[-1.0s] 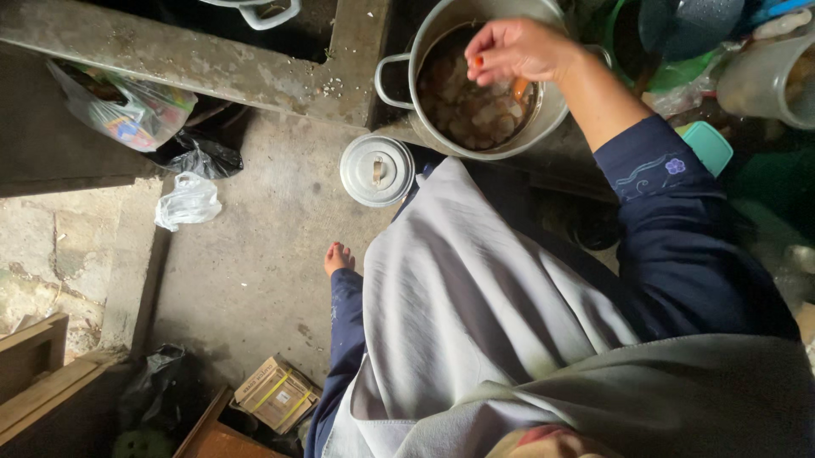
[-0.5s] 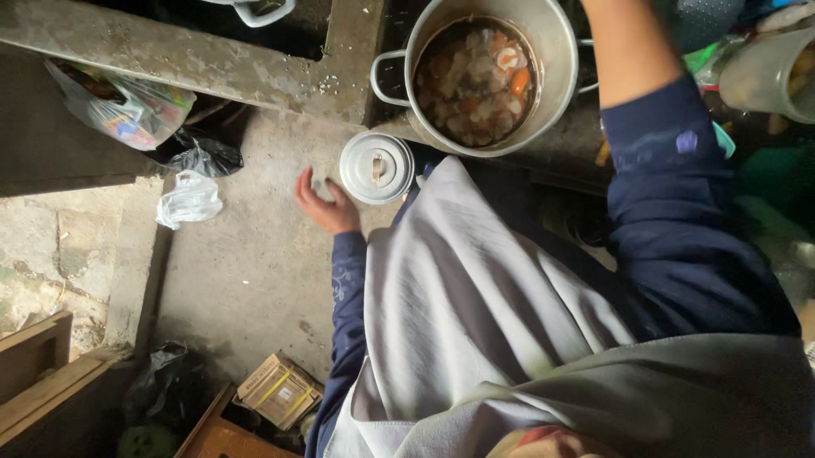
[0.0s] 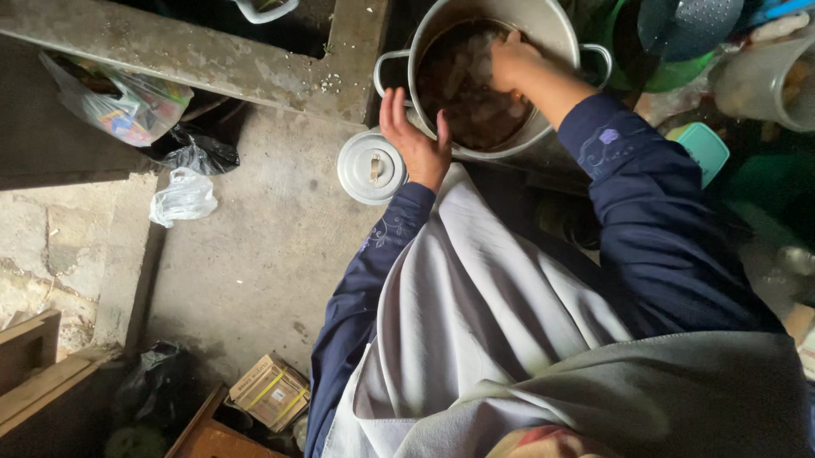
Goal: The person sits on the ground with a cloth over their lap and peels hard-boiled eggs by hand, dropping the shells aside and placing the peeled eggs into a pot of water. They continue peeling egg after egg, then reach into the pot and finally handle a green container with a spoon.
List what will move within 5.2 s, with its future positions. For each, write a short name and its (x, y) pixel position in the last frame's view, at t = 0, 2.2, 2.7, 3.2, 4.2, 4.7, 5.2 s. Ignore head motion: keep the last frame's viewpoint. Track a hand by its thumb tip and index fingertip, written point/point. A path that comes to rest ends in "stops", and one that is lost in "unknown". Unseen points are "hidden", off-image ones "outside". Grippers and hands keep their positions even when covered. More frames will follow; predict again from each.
left hand: (440, 112)/(398, 91) (430, 126)/(381, 110) (430, 125)/(388, 110) (428, 125)/(388, 109) (429, 127)/(390, 111) (434, 130)/(394, 114) (436, 132)/(398, 116)

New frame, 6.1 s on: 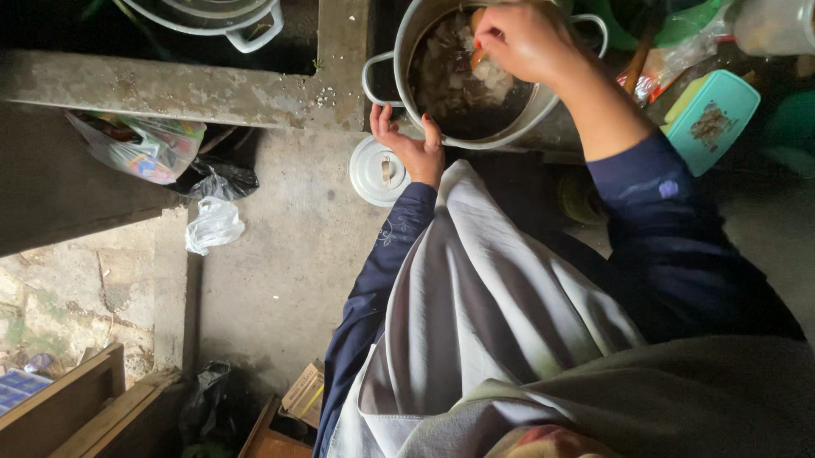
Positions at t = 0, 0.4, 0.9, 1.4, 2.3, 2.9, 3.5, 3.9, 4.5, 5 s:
green rectangular container with blue spoon: (790, 127) (790, 127) (790, 127) (790, 127) outside outside (543, 157) (324, 182) (293, 188) outside
clump of brown and white eggshells: (486, 53) (464, 46) stops
left hand: (426, 115)/(386, 105) (415, 117)/(366, 108) (455, 102)/(447, 82) (439, 86)/(435, 71) (437, 87)/(430, 77) (442, 82)/(436, 76) (361, 208)/(349, 196) (346, 253)/(324, 242) (305, 223)/(297, 227) (197, 224)/(186, 218)
right hand: (477, 44)/(479, 42) (498, 72)/(492, 66) (532, 124)/(532, 114) (686, 247)/(725, 239) outside (792, 156)/(811, 160) (565, 179)/(573, 179) (397, 180)/(405, 173) (346, 188)/(351, 168) outside

